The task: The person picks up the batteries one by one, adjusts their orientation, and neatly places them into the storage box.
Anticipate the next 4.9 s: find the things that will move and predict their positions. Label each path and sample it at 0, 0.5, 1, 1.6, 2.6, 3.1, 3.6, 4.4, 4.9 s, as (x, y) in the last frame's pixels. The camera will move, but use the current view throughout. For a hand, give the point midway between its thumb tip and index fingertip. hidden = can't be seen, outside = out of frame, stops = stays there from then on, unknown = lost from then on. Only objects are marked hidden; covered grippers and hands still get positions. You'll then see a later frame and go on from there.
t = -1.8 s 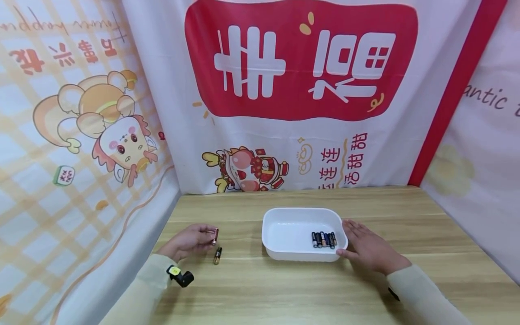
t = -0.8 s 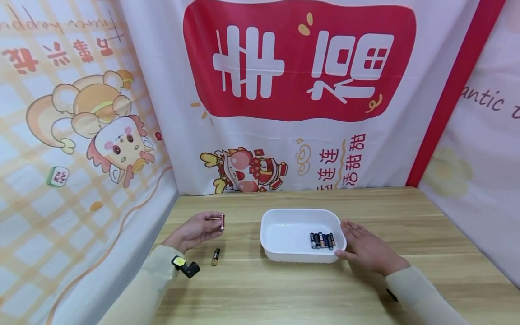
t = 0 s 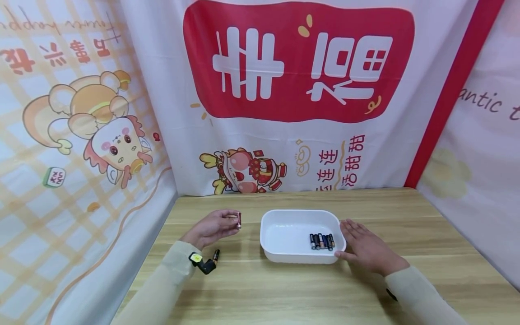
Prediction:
red battery: (240, 220) (256, 220) (268, 219) (282, 224) (294, 226) (299, 230) (302, 232) (306, 235) (308, 240)
left hand: (236, 217) (253, 217) (265, 215) (278, 220) (290, 223) (295, 226) (299, 230) (301, 234) (304, 240)

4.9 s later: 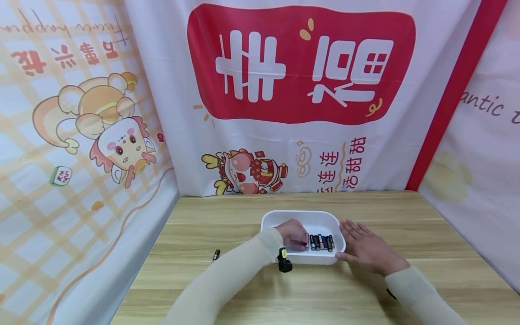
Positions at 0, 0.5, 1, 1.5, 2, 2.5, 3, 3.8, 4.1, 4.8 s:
left hand: (304, 241) (304, 242) (303, 242) (300, 239) (292, 232) (281, 232) (271, 230) (253, 230) (243, 232) (220, 242)

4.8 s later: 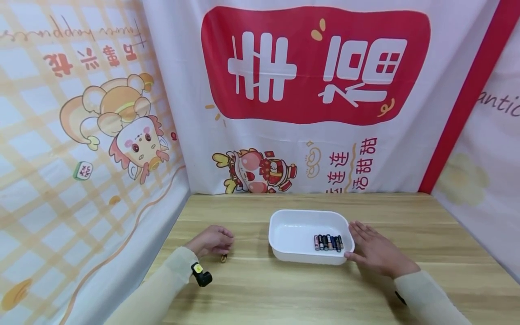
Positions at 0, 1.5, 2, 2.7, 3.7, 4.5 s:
black and gold battery: (224, 256) (229, 256) (229, 255) (237, 243) (268, 224) (288, 222)
left hand: (230, 239) (229, 253) (227, 252) (234, 239) (265, 220) (284, 219)

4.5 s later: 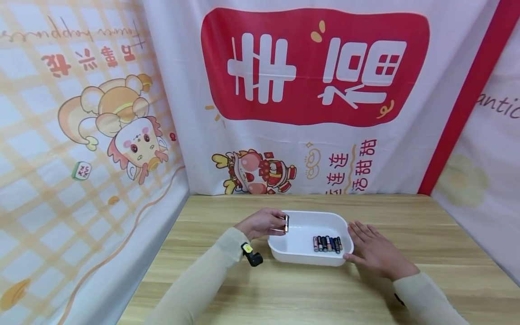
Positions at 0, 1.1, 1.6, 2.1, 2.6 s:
black and gold battery: (287, 223) (303, 232) (305, 241) (310, 241) (312, 244)
left hand: (283, 219) (300, 230) (303, 240) stops

